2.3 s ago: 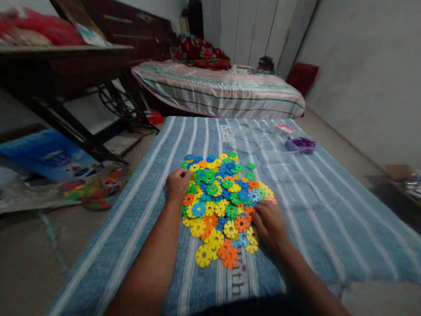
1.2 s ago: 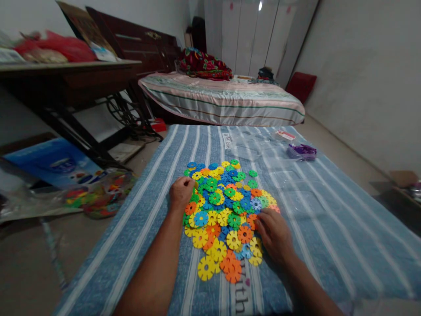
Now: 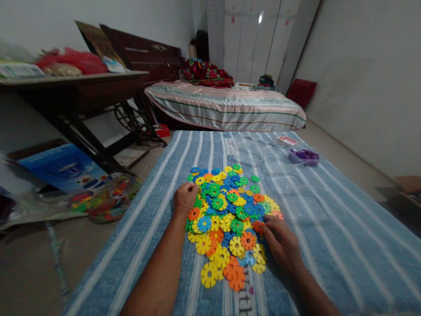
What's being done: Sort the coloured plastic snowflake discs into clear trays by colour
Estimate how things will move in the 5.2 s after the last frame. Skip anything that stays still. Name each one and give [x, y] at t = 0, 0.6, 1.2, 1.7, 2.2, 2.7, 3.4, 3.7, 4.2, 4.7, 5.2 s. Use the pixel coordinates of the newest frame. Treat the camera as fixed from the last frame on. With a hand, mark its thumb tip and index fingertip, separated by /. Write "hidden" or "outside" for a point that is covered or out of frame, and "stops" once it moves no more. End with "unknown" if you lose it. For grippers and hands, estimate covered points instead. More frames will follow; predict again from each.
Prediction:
orange snowflake disc: [259, 227] [285, 206] [306, 205] [306, 205] [306, 205] [306, 205] [306, 205] [306, 205] [306, 205] hidden hidden
orange snowflake disc: [249, 241] [249, 241] [249, 241] [250, 238] [289, 204] [316, 213] [316, 213] [316, 213] [316, 213] hidden hidden
orange snowflake disc: [232, 269] [232, 269] [232, 269] [232, 269] [232, 269] [232, 269] [235, 263] [263, 234] [313, 204] hidden hidden
yellow snowflake disc: [237, 247] [237, 247] [237, 247] [237, 247] [237, 247] [237, 247] [237, 247] [237, 247] [237, 247] [238, 244] [258, 218]
right hand: [264, 229]/[262, 230] [291, 210]/[291, 209] [254, 238]/[252, 230] [252, 239]/[251, 234] [291, 207]/[292, 207] [253, 259]/[251, 254] [239, 262]/[235, 259] [269, 237]/[265, 236] [262, 239]/[259, 235] [238, 248]/[237, 238] [261, 214]/[264, 218]

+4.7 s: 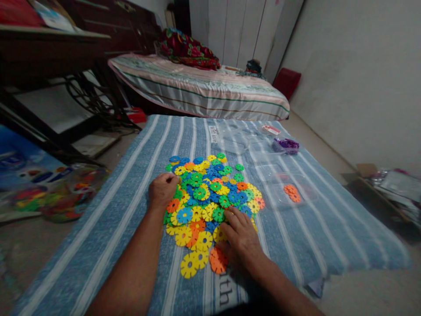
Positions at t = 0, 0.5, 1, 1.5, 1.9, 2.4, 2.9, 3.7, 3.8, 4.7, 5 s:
yellow snowflake disc: [220, 234] [239, 207] [279, 171] stops
yellow snowflake disc: hidden hidden [254, 206] [252, 205] [255, 207] [269, 170] stops
yellow snowflake disc: hidden hidden hidden hidden hidden [256, 193] [253, 191] [253, 192] [252, 194] [274, 168] [274, 168]
right hand: [220, 238]/[219, 229] [242, 204]/[246, 208] [256, 193]/[254, 195] [255, 208]/[251, 208] [255, 209]/[253, 212] [268, 172]/[266, 170] [259, 197]/[254, 197] [257, 198]/[251, 195] [257, 198]/[249, 196] [258, 192]/[251, 191] [254, 194]/[254, 197]

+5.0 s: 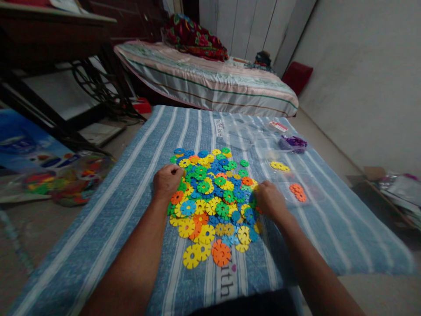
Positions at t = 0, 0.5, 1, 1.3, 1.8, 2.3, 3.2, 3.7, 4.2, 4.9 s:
yellow snowflake disc: [255, 186] [254, 186] [280, 161] [281, 166] [281, 166] [281, 166] hidden hidden hidden hidden
yellow snowflake disc: hidden hidden [254, 184] [254, 184] [253, 183] [253, 183] [276, 160] [269, 167] stops
orange snowflake disc: [247, 182] [247, 182] [247, 182] [247, 182] [247, 182] [247, 182] [247, 182] [250, 182] [251, 184] [298, 189]
right hand: [257, 190]/[257, 194] [256, 192]/[257, 194] [281, 163]/[280, 164] [260, 184]/[257, 184] [254, 186]/[253, 188] [254, 186]/[253, 186] [282, 163]/[281, 163] [251, 184]/[253, 185] [254, 185]/[254, 188] [263, 201]/[259, 203]

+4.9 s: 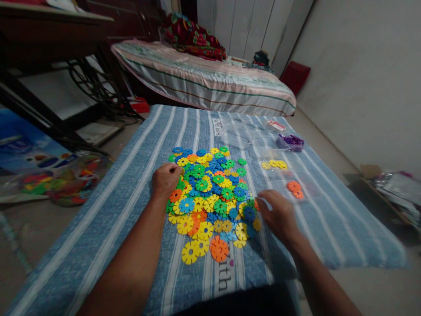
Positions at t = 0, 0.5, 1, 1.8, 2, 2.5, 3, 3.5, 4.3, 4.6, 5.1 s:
orange snowflake disc: [220, 250] [219, 250] [256, 205] [295, 190] hidden hidden hidden hidden hidden hidden hidden
orange snowflake disc: hidden hidden [218, 244] [218, 245] [216, 243] [222, 235] [229, 225] [295, 182] [288, 191] hidden hidden
right hand: [260, 199]/[256, 200] [216, 261]/[217, 243] [257, 208]/[257, 210] [214, 254]/[216, 239] [213, 248]/[216, 236] [217, 241]/[217, 243] [232, 228]/[230, 230] [299, 179]/[297, 183] [185, 276]/[187, 258] [190, 249]/[191, 244] [218, 207]/[215, 207]

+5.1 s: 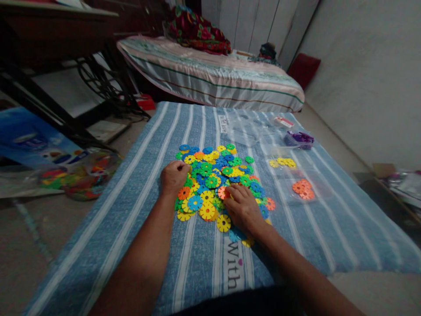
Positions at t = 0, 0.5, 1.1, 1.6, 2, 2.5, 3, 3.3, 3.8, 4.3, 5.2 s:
pile of coloured snowflake discs: [220, 188] [220, 189] [220, 189] [220, 189] [223, 190] [226, 189] [226, 190] [227, 188] [227, 184] [226, 180] [223, 177]
yellow snowflake disc: hidden [233, 202] [231, 202] [229, 203] [228, 203] [228, 202] [241, 195] [251, 193] [263, 187] [268, 186] [272, 185]
left hand: [186, 167]/[187, 169] [186, 167]/[187, 170] [185, 166]/[185, 169] [188, 165]/[185, 163] [207, 160]/[201, 154] [215, 164]/[210, 157] [214, 223]/[208, 186] [226, 194]/[221, 168] [250, 253]/[254, 216] [252, 218]/[254, 207] [274, 241]/[278, 215]
right hand: [225, 204]/[222, 205] [233, 209]/[234, 202] [228, 209]/[229, 200] [229, 206]/[229, 201] [228, 207]/[228, 201] [230, 206]/[229, 202] [248, 197]/[240, 193] [258, 192]/[250, 188] [270, 188]/[262, 186] [275, 185]/[266, 187] [277, 187]/[270, 184]

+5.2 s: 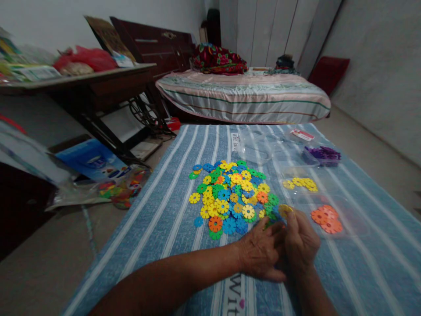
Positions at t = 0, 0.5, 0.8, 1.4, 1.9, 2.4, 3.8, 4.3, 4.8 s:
yellow snowflake disc: [286, 211] [282, 212] [279, 211] [273, 214] [267, 216] [272, 196] [294, 181] hidden hidden
yellow snowflake disc: hidden hidden hidden hidden hidden [235, 179] [235, 179] [270, 174] [293, 179]
left hand: [288, 282]/[294, 248] [276, 231]/[279, 222] [262, 207]/[260, 199] [224, 230]/[222, 204] [214, 191]/[210, 178] [194, 170]/[189, 167] stops
right hand: [289, 217]/[282, 211] [285, 216]/[280, 213] [280, 217]/[274, 214] [274, 218]/[269, 217] [266, 217]/[261, 222] [274, 200]/[270, 201] [240, 180]/[239, 184] [269, 176]/[269, 173] [233, 183]/[236, 182]

